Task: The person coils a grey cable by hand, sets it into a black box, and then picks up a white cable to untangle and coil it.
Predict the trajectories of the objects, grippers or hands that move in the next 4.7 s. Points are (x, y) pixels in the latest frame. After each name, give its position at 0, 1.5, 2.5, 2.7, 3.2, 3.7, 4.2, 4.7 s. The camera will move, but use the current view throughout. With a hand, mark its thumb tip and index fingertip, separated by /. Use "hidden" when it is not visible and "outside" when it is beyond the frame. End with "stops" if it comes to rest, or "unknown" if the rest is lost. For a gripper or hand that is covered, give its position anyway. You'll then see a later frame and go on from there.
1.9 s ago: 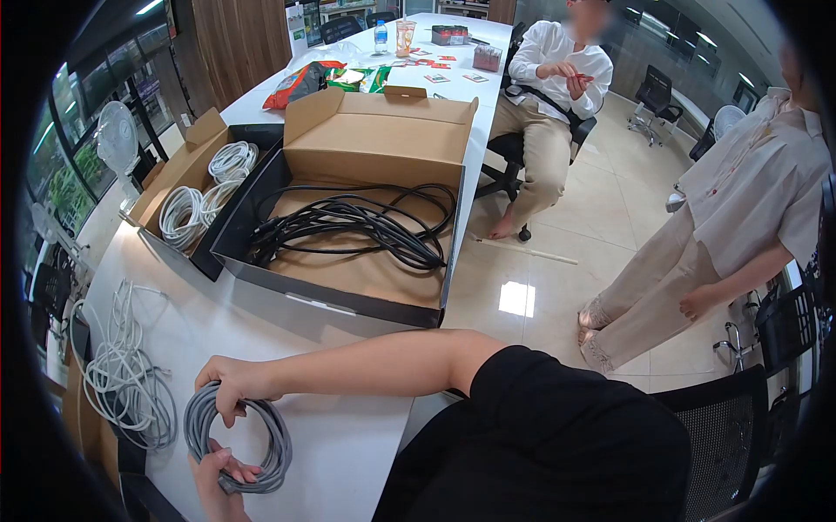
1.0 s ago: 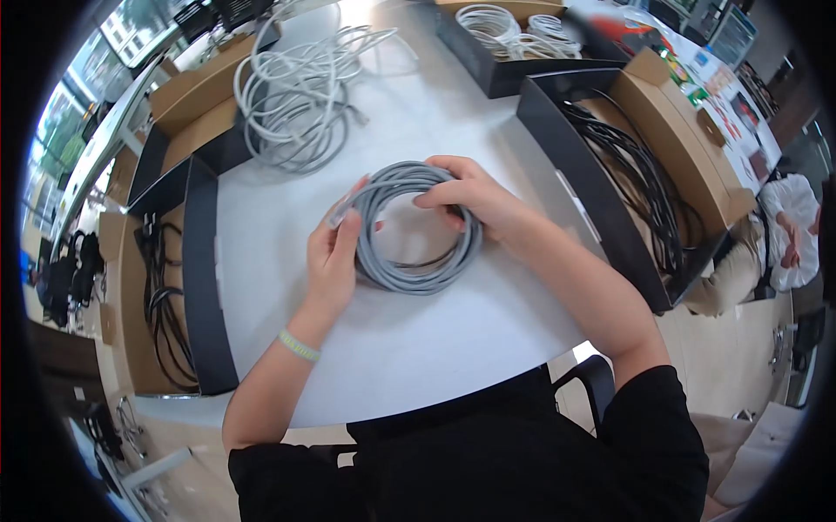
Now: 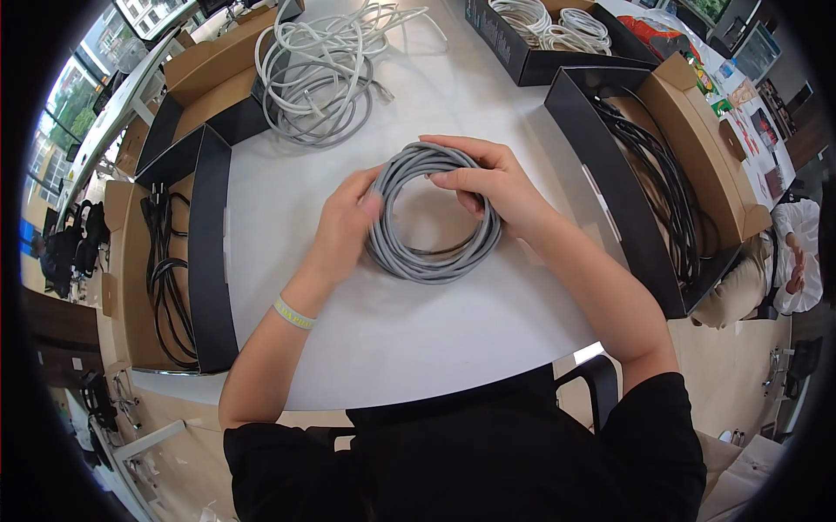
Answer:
coiled grey network cable: (434, 213) (437, 233) (451, 229) (445, 231) (426, 235) (401, 203) (406, 215) (405, 216)
left hand: (389, 198)/(388, 170) (402, 217)/(398, 174) (375, 196)/(378, 186) (386, 194)/(385, 182) (407, 200)/(400, 197) (374, 196)/(367, 190) (370, 205)/(364, 192) (373, 190)/(374, 190)
right hand: (441, 184)/(424, 146) (444, 193)/(432, 170) (466, 179)/(435, 170) (454, 183)/(432, 169) (442, 206)/(422, 170) (429, 202)/(440, 136) (430, 225)/(428, 207) (426, 206)/(411, 173)

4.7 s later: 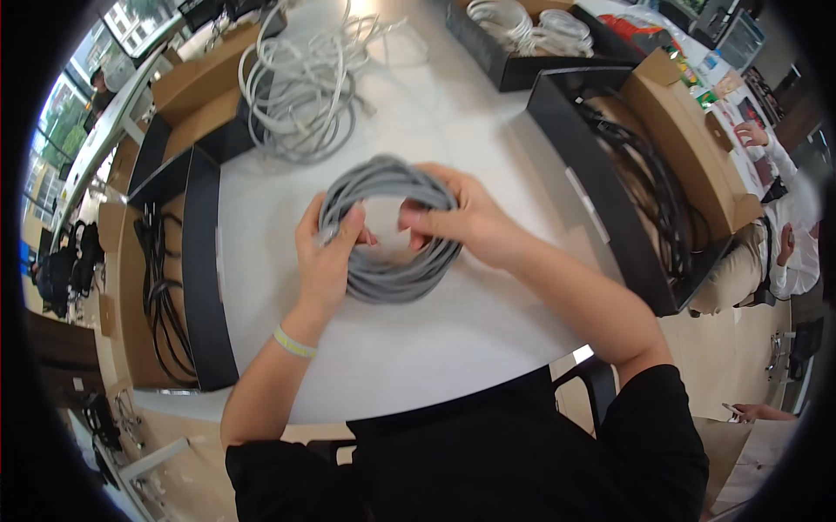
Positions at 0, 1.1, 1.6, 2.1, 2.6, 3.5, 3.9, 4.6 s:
coiled grey network cable: (389, 230) (398, 224) (378, 216) (368, 215) (357, 206) (381, 209) (383, 202) (389, 189)
left hand: (357, 206)/(358, 206) (363, 204)/(365, 206) (344, 187)/(351, 206) (329, 183)/(337, 207) (324, 187)/(324, 200) (366, 211)/(358, 194) (357, 208)/(354, 200) (366, 204)/(356, 178)
right hand: (409, 220)/(393, 187) (463, 234)/(436, 212) (422, 208)/(409, 159) (421, 205)/(415, 179) (395, 225)/(418, 139) (429, 214)/(412, 179) (428, 215)/(411, 175) (439, 184)/(425, 168)

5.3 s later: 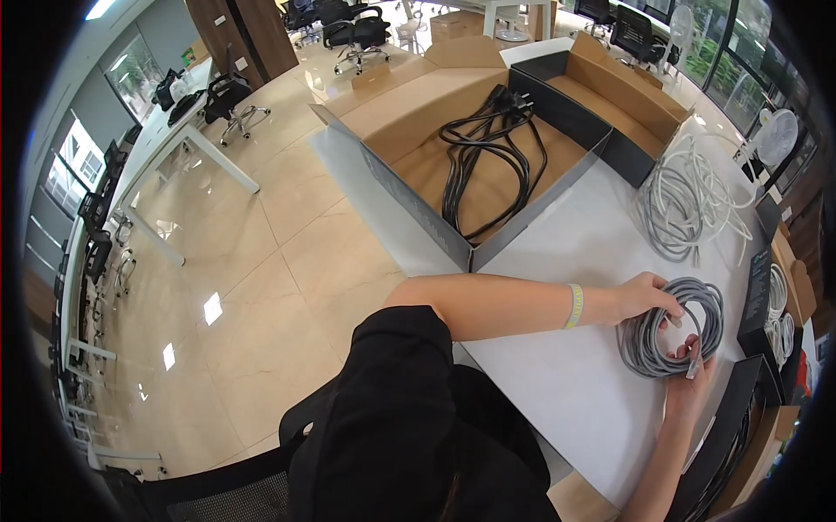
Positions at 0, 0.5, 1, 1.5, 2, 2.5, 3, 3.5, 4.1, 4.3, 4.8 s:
coiled grey network cable: (671, 328) (678, 340) (710, 342) (729, 356) (726, 357) (715, 355) (712, 347) (717, 350) (709, 346) (729, 355) (714, 296)
left hand: (681, 309)/(678, 310) (676, 337)/(691, 310) (672, 335)/(689, 284) (682, 316)/(678, 310) (668, 270)/(666, 285) (670, 280)/(669, 304) (662, 268)/(666, 289) (672, 279)/(673, 303) (685, 322)/(681, 289) (706, 340)/(710, 301) (619, 213)/(619, 230)
right hand: (698, 344)/(703, 321) (715, 341)/(735, 323) (720, 346)/(711, 325) (730, 346)/(717, 327) (733, 353)/(714, 342) (719, 352)/(708, 340) (679, 351)/(675, 345) (697, 360)/(688, 375) (702, 355)/(685, 369) (725, 379)/(706, 397) (692, 361)/(647, 326)

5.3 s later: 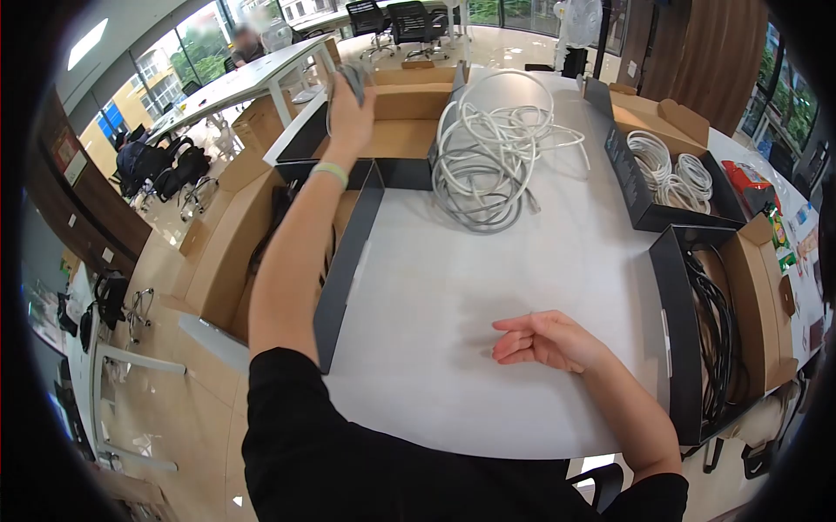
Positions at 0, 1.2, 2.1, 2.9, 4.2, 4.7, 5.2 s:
coiled grey network cable: (350, 89) (407, 144) stops
loose grey network cable: (479, 193) (484, 191) (467, 63) (532, 109) (609, 209) (601, 210) (601, 203)
tangled white cable: (499, 133) (499, 133) (524, 152) (536, 152) (531, 178) (525, 170) (532, 173)
left hand: (371, 88)/(340, 72) (475, 200)/(444, 195) (434, 36)/(443, 30) (466, 40)/(492, 25) (591, 130)/(596, 146) (602, 141)/(607, 157) (617, 170)/(616, 166)
right hand: (531, 318)/(498, 325) (531, 321)/(504, 325) (539, 314)/(509, 319) (570, 301)/(575, 263) (606, 282)/(604, 289) (579, 285)/(583, 290) (567, 293)/(587, 296)

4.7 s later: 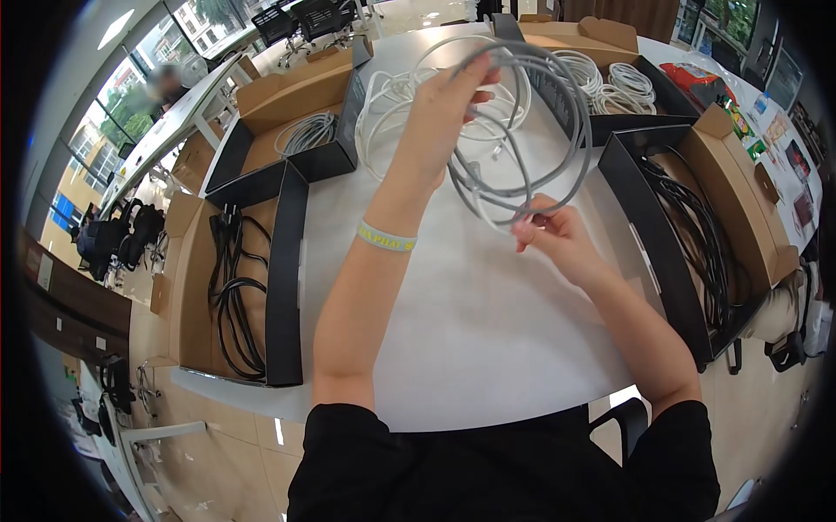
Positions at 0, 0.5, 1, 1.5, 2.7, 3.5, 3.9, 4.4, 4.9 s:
loose grey network cable: (516, 133) (517, 126) (493, 117) (533, 155) (422, 160) (547, 298) (530, 298) (523, 282) (517, 284)
left hand: (479, 55)/(502, 74) (512, 81)/(515, 80) (449, 41)/(470, 40) (491, 66)/(499, 74) (173, 139)/(186, 125) (589, 162)/(576, 134) (549, 215)/(521, 227) (522, 178)/(503, 186) (538, 190)/(517, 181)
right hand: (517, 221)/(526, 225) (509, 232)/(535, 230) (526, 217)/(533, 186) (537, 203)/(533, 198) (619, 161)/(587, 170) (624, 168)/(579, 138) (578, 162)/(543, 191) (574, 175)/(583, 152) (544, 195)/(554, 186)

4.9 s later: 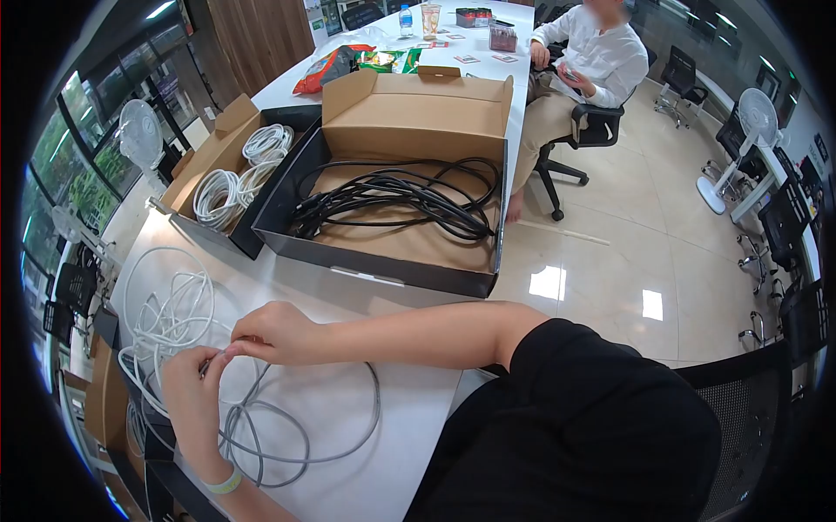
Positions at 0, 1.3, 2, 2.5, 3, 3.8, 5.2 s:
loose grey network cable: (290, 420) (261, 431) (259, 452) (257, 453) (250, 424) (230, 436) (237, 448)
left hand: (225, 359)/(215, 365) (227, 417)/(260, 404) (218, 429)/(253, 412) (222, 448)/(246, 433) (276, 419)/(306, 413) (239, 432)/(253, 409) (212, 428)/(257, 452)
right hand: (235, 353)/(238, 335) (246, 358)/(263, 354) (245, 402)/(248, 409) (244, 380)/(257, 390) (239, 298)/(243, 316) (244, 392)/(245, 394) (243, 389)/(249, 403)

